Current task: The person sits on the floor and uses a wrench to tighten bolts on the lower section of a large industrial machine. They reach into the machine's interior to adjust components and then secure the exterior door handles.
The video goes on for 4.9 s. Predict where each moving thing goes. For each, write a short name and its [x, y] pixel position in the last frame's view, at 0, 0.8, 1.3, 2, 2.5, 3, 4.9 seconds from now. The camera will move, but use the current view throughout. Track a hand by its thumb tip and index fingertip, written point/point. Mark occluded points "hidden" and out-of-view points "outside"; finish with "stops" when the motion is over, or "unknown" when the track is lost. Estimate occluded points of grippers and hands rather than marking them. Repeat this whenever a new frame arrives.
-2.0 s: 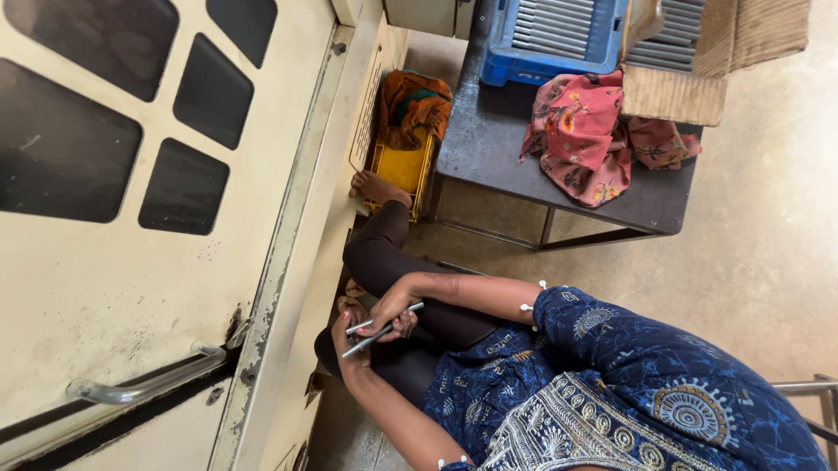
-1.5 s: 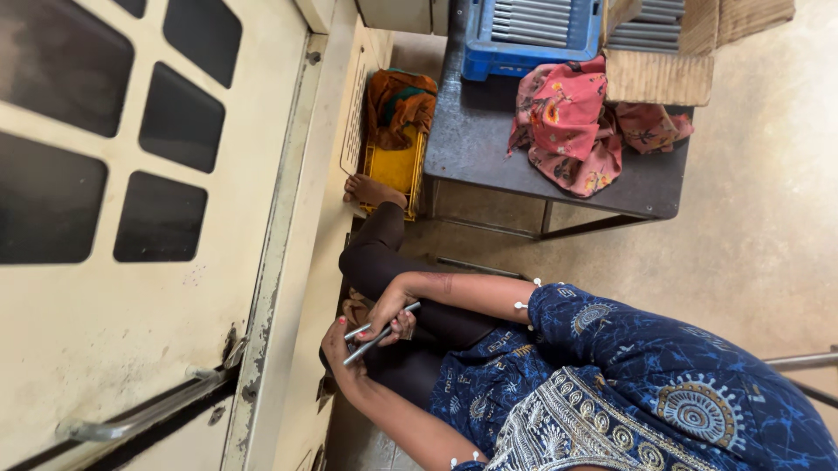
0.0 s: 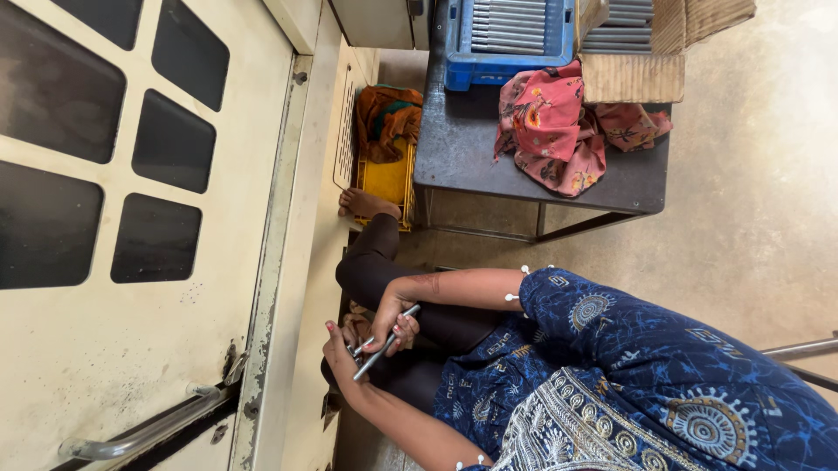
pair of steel rods: [384, 343] [405, 378] [526, 48] outside outside hidden hidden
small slotted metal gauge plate: [354, 349] [358, 333] [399, 233] [429, 122] [429, 117] [429, 115] [410, 171]
left hand: [326, 322]/[346, 350] [339, 307]/[350, 334] [382, 206]/[394, 233] [420, 101]/[427, 110] [413, 101]/[424, 115] [412, 100]/[424, 116] [254, 440]/outside
right hand: [369, 354]/[401, 339] [424, 391]/[421, 386] [507, 57]/[502, 63] outside outside unknown

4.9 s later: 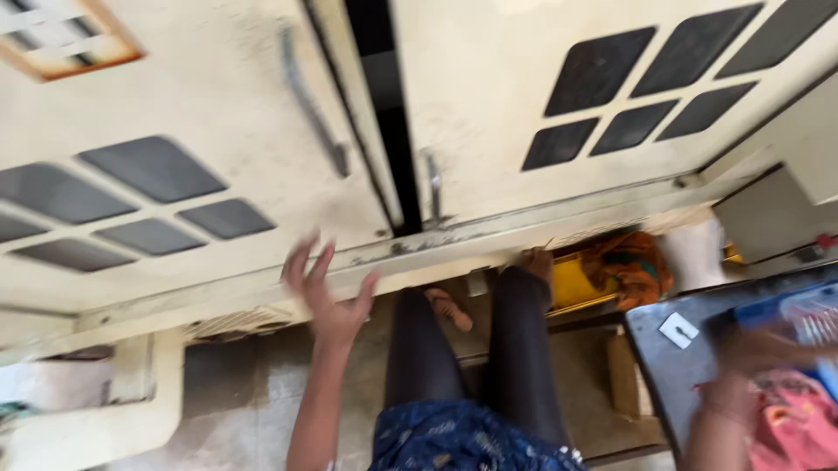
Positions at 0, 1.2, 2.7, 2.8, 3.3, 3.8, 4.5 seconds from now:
left hand: [382, 267]/[337, 245] [430, 186]/[381, 143] [335, 361]/[321, 349] [337, 379]/[328, 371] [414, 276]/[416, 269] [225, 122]/[253, 94] [257, 113]/[275, 156]
right hand: [752, 280]/[758, 283] [274, 189]/[261, 198] [312, 227]/[331, 200] [315, 228]/[329, 200] [324, 208]/[342, 187] [320, 210]/[322, 194] [322, 202]/[325, 197]

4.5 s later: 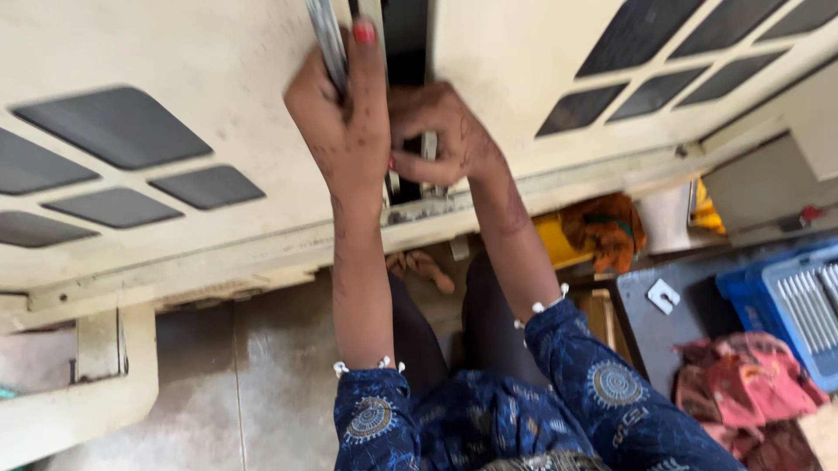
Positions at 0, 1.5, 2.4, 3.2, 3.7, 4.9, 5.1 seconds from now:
left hand: [362, 38]/[360, 97] [359, 27]/[353, 65] [368, 43]/[369, 99] [365, 50]/[365, 96] [369, 44]/[366, 90] [358, 37]/[359, 78] [356, 29]/[356, 69]
right hand: [395, 159]/[398, 153] [399, 103]/[443, 129] [427, 133]/[446, 161] [450, 127]/[455, 162] [439, 152]/[459, 169] [493, 198]/[480, 128] [460, 184]/[457, 134]

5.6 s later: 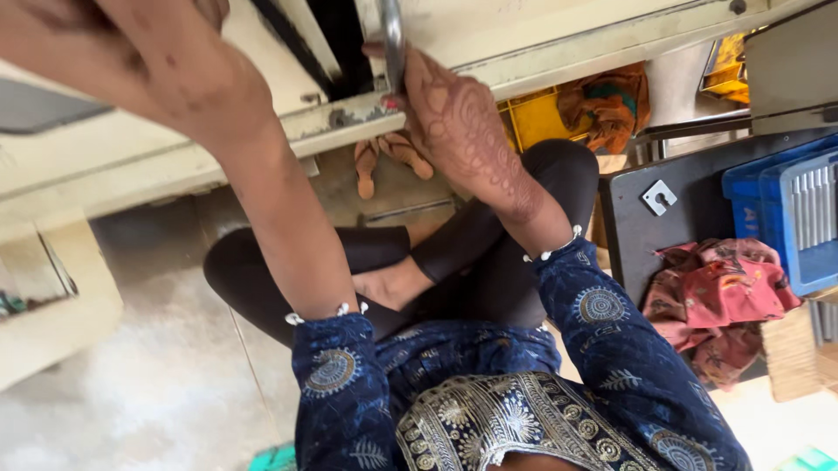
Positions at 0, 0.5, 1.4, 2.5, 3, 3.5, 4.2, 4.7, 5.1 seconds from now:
left hand: outside [135, 18]/[112, 23] unknown
right hand: [395, 98]/[379, 32] [410, 105]/[388, 45] [394, 111]/[369, 57] [401, 105]/[370, 59] [414, 106]/[369, 62] [398, 102]/[371, 57] [409, 104]/[369, 58] [401, 98]/[371, 59] [402, 100]/[373, 58]

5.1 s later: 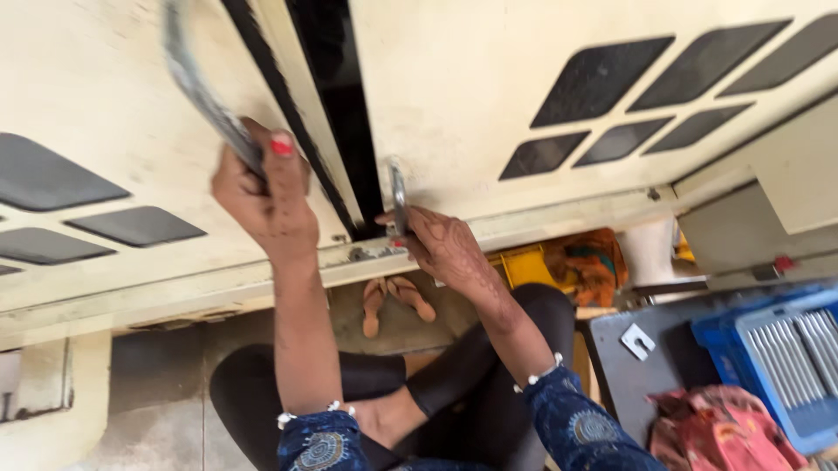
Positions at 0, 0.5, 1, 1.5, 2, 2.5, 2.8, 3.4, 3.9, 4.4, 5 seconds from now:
left hand: [276, 134]/[284, 151] [280, 130]/[287, 154] [286, 136]/[293, 163] [285, 137]/[293, 160] [294, 146]/[299, 165] [311, 151]/[310, 164] [313, 154]/[313, 165] [303, 155]/[304, 169] [323, 158]/[313, 163] [333, 174]/[301, 140] [354, 172]/[271, 163]
right hand: [401, 240]/[384, 213] [402, 239]/[380, 209] [394, 238]/[381, 207] [398, 234]/[385, 198] [399, 233]/[392, 207] [400, 234]/[402, 213] [402, 236]/[408, 219] [389, 242]/[384, 218] [397, 229]/[401, 209] [399, 227]/[397, 201] [401, 227]/[396, 209]

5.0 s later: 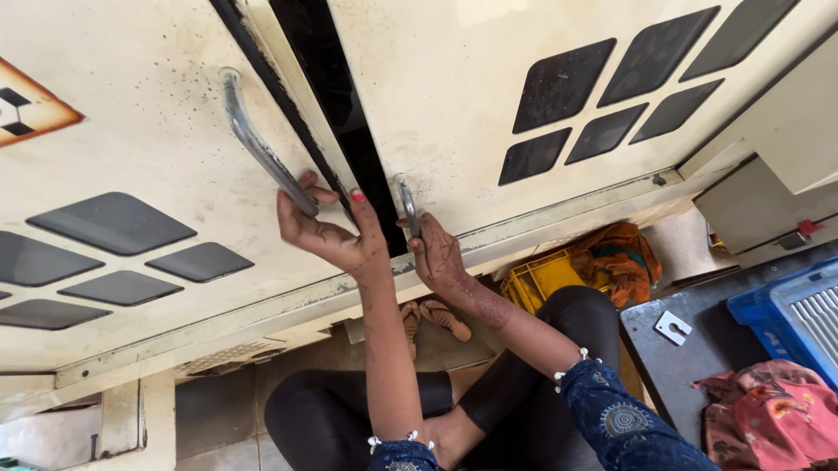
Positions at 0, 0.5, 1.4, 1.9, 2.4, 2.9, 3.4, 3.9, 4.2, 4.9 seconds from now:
left hand: [359, 186]/[286, 189] [425, 196]/[324, 189] [413, 204]/[381, 203] [409, 201]/[375, 203] [403, 199]/[373, 203] stops

